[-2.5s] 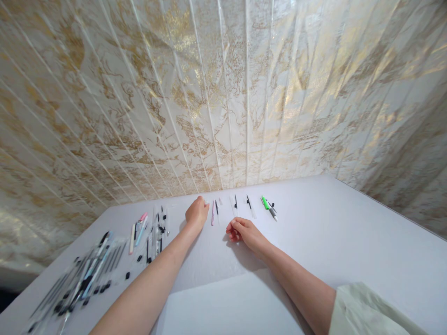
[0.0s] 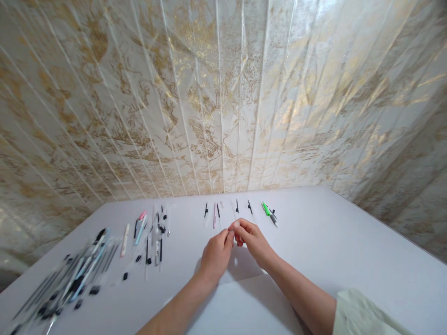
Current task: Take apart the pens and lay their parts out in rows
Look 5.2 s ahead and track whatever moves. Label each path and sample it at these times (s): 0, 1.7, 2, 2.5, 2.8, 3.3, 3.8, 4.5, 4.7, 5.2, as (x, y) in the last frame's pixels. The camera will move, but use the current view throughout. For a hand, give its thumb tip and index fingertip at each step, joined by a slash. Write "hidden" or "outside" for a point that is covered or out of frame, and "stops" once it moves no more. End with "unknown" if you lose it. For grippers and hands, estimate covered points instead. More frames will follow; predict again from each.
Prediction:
clear pen barrel: (231, 233) (224, 232) (196, 206) (198, 200) (196, 200) (234, 228) (229, 224) (226, 219) stops
black pen end plug: hidden hidden hidden hidden hidden hidden (224, 247) (243, 222) stops
right hand: (233, 223)/(232, 234) (235, 224)/(226, 229) (229, 229)/(224, 237) (228, 232)/(223, 242) (228, 231)/(223, 241) (236, 222)/(236, 226) (240, 217)/(236, 220) (241, 216)/(243, 229) (243, 215)/(247, 229) (243, 215)/(248, 229)

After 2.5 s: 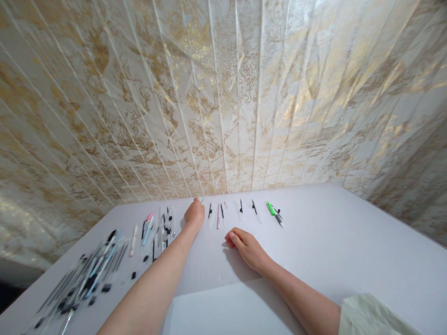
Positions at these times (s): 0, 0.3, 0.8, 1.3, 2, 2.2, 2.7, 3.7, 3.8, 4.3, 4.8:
clear pen barrel: (202, 201) (199, 201) (236, 229) (232, 225) (229, 220) (228, 220) (228, 221) (227, 218) (228, 219) (223, 218) (223, 217)
black pen end plug: hidden hidden hidden (227, 247) (246, 222) (245, 221) (247, 220) (246, 218) (247, 219) (244, 221) (241, 222)
left hand: (203, 206)/(201, 204) (205, 203)/(204, 204) (243, 226)/(242, 233) (236, 223)/(238, 223) (232, 219)/(232, 216) (233, 219)/(233, 218) (232, 219)/(233, 219) (232, 219)/(232, 216) (233, 219)/(233, 217) (224, 214)/(225, 223) (232, 218)/(234, 218)
right hand: (231, 233)/(226, 243) (231, 232)/(226, 241) (239, 223)/(238, 227) (243, 217)/(239, 221) (244, 217)/(247, 230) (245, 216)/(250, 230) (246, 215)/(251, 229) (248, 213)/(248, 228) (247, 213)/(250, 229) (239, 222)/(244, 233) (242, 218)/(241, 231)

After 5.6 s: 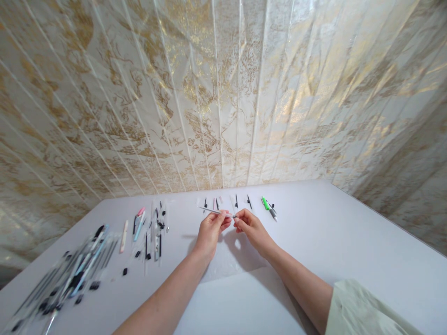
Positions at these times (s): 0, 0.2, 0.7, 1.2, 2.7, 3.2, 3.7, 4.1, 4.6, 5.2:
clear pen barrel: (217, 212) (217, 212) (216, 213) (217, 212) (217, 210) (214, 210) (229, 228) (229, 229) (195, 203) (196, 201)
black ink refill: hidden hidden hidden hidden (212, 210) (209, 202) (225, 210) (225, 211) (192, 196) hidden
left hand: (226, 212)/(227, 213) (226, 212)/(227, 214) (226, 212)/(227, 213) (226, 213)/(227, 214) (226, 211)/(230, 212) (219, 209)/(226, 214) (234, 218)/(235, 229) (235, 219)/(233, 233) (197, 204)/(196, 211) (195, 205)/(193, 208)
right hand: (235, 217)/(237, 222) (236, 215)/(237, 224) (234, 218)/(236, 221) (235, 217)/(236, 223) (236, 218)/(238, 223) (234, 218)/(234, 221) (235, 224)/(232, 222) stops

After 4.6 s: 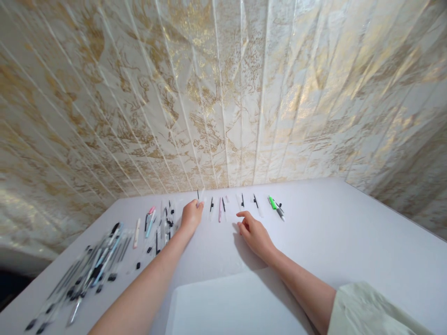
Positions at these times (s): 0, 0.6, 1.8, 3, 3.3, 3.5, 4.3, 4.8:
black ink refill: (198, 195) hidden (205, 205) stops
left hand: (202, 203)/(202, 210) (201, 205)/(199, 208) (204, 208)/(203, 210) (204, 209)/(201, 207) (203, 210)/(201, 209) (204, 210)/(202, 210) (156, 247)/(160, 246) (121, 253)/(117, 259)
right hand: (240, 224)/(237, 218) (239, 226)/(235, 224) (239, 228)/(235, 226) (239, 228)/(234, 227) stops

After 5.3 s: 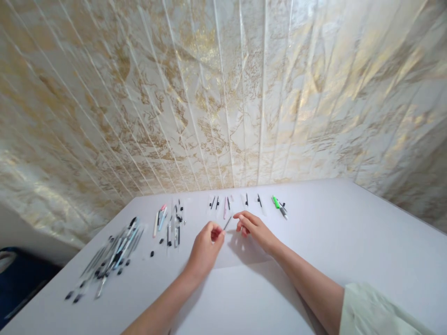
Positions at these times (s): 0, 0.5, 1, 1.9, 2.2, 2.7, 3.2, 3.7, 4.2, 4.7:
clear pen with black end: (226, 226) (242, 218) (242, 232) (240, 267) (240, 265) (238, 241) (221, 226) (209, 216) (200, 208) (225, 214)
left hand: (221, 231)/(220, 234) (244, 217)/(245, 228) (248, 221)/(255, 229) (251, 220)/(258, 232) (250, 218)/(248, 234) (246, 219)/(248, 226) unknown
right hand: (239, 217)/(235, 220) (243, 207)/(243, 215) (241, 213)/(237, 225) (243, 212)/(242, 225) (243, 209)/(242, 224) (254, 202)/(248, 209) (239, 214)/(232, 218) (236, 218)/(231, 225) (235, 220)/(231, 227) (237, 218)/(232, 220)

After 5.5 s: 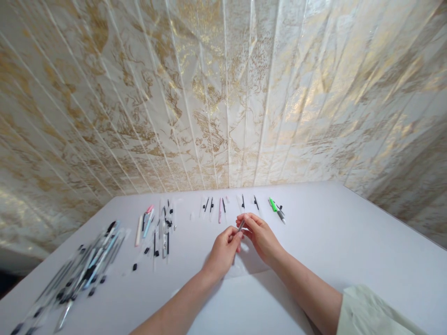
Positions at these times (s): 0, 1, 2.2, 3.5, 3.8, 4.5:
clear pen with black end: (238, 233) (217, 225) (219, 225) (218, 222) stops
left hand: (243, 232)/(242, 240) (222, 214)/(225, 214) (235, 222)/(235, 223) (231, 219)/(232, 221) stops
right hand: (245, 215)/(240, 220) (235, 223)/(231, 229) (240, 219)/(242, 236) (238, 222)/(241, 235) (237, 225)/(240, 234) (238, 224)/(239, 229)

